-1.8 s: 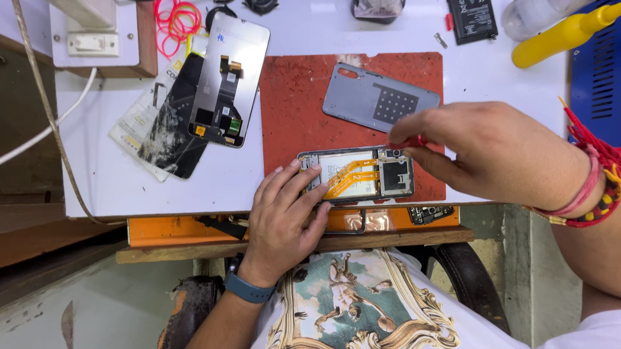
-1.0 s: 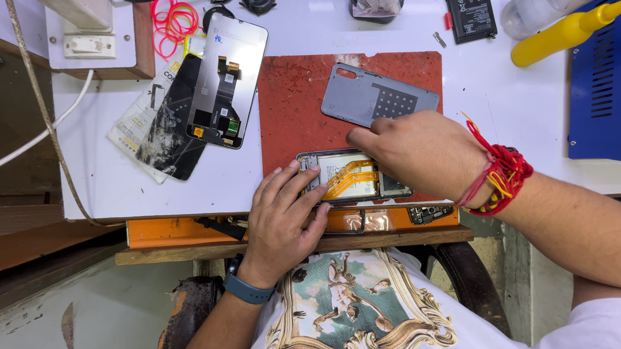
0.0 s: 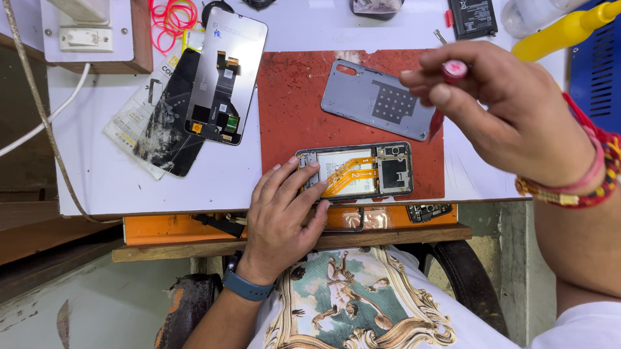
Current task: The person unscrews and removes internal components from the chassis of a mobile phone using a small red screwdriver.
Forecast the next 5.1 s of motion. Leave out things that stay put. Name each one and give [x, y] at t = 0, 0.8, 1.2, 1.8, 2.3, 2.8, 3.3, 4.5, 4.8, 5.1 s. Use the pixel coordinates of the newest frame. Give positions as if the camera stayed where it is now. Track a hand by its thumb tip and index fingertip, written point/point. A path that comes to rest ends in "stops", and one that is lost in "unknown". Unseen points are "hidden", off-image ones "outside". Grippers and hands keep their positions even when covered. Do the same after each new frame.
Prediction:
small red screwdriver: [443, 99] [417, 154] [404, 163] [399, 158] [401, 160] hidden hidden [398, 93] [455, 101] [435, 162]
right hand: [445, 93]/[436, 68] [408, 162]/[422, 151] [417, 181]/[404, 166] [411, 180]/[398, 139] [411, 188]/[393, 140] [408, 185]/[388, 154] [426, 164]/[409, 128] [397, 109]/[395, 93] [447, 113]/[433, 87] [433, 175]/[427, 154]

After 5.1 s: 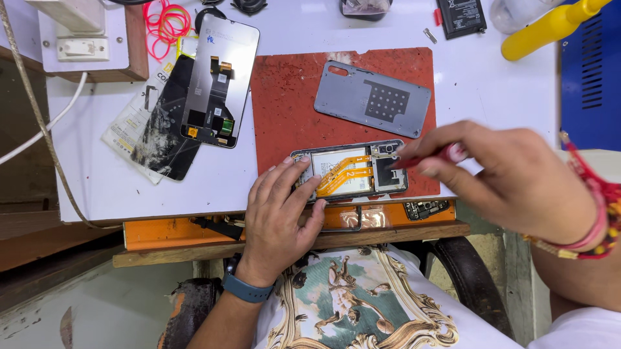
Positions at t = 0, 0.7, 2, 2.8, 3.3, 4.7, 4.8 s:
small red screwdriver: [427, 158] [412, 183] [396, 192] [400, 194] hidden [436, 103] [445, 112]
right hand: [425, 171]/[418, 150] [401, 197]/[396, 176] [424, 213]/[409, 191] [414, 214]/[410, 190] [386, 212]/[392, 198] [420, 111]/[413, 96] [434, 125]/[432, 117]

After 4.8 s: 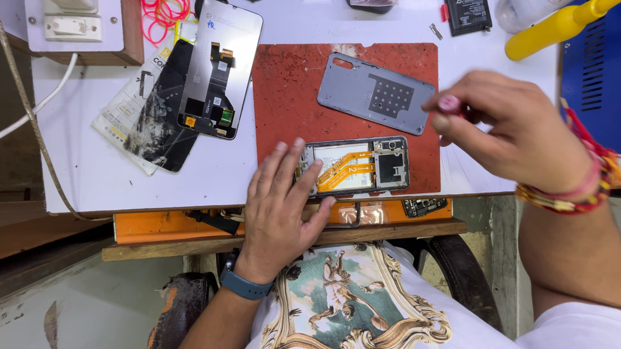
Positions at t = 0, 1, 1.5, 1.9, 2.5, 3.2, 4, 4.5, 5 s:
small red screwdriver: [450, 110] [444, 161] [426, 170] [433, 164] [427, 167] hidden hidden [453, 116] [438, 179]
right hand: [439, 122]/[437, 114] [439, 165]/[450, 152] [452, 184]/[445, 173] [441, 180]/[438, 154] [451, 184]/[439, 164] [407, 181]/[414, 169] [404, 127]/[407, 116] [451, 95]/[450, 88] [444, 184]/[447, 170]

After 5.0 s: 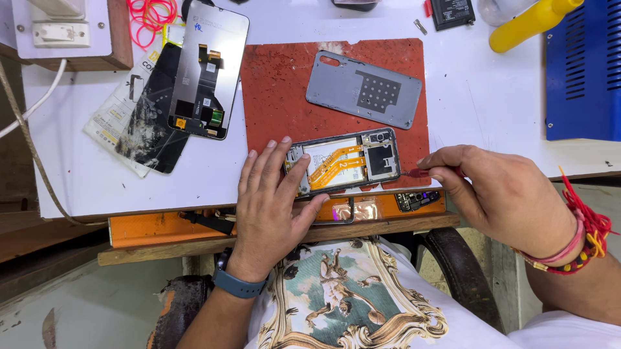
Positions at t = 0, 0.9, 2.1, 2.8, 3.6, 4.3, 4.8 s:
small red screwdriver: [429, 173] [419, 175] hidden hidden [387, 165] [386, 170] [386, 174]
right hand: [435, 178]/[437, 163] [435, 186]/[430, 178] [427, 212]/[424, 182] [403, 190]/[385, 148] [399, 178]/[389, 155] [404, 184]/[387, 161] [400, 185]/[393, 160]

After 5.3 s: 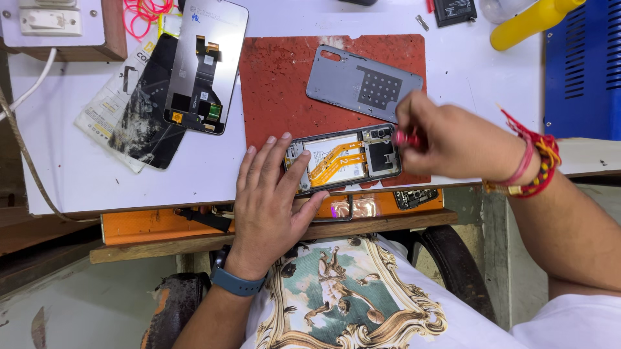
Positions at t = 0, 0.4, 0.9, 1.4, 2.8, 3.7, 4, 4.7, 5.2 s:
small red screwdriver: [408, 140] [392, 84] [436, 91] [430, 106] [424, 114] [427, 111] [453, 85] [410, 106] [388, 117]
right hand: [404, 157]/[404, 125] [389, 98]/[385, 75] [432, 90]/[431, 85] [424, 108]/[427, 97] [438, 126]/[421, 109] [430, 122]/[425, 102] [440, 103]/[436, 56] [404, 127]/[380, 103] [398, 130]/[391, 101]

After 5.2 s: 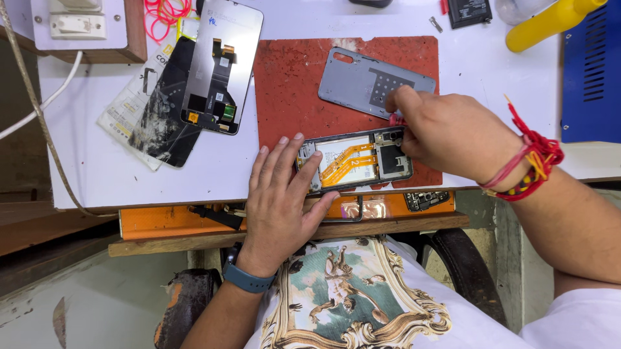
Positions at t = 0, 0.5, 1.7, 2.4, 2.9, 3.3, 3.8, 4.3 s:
small red screwdriver: [397, 120] [441, 78] [325, 133] hidden hidden hidden hidden hidden
left hand: [336, 196]/[319, 155] [336, 196]/[301, 143] [336, 202]/[291, 140] stops
right hand: [408, 134]/[400, 104] [426, 82]/[425, 68] [320, 147]/[318, 131] [309, 151]/[320, 137] [320, 150]/[289, 141] [316, 147]/[330, 134] [311, 154]/[317, 139] [316, 161]/[314, 142]

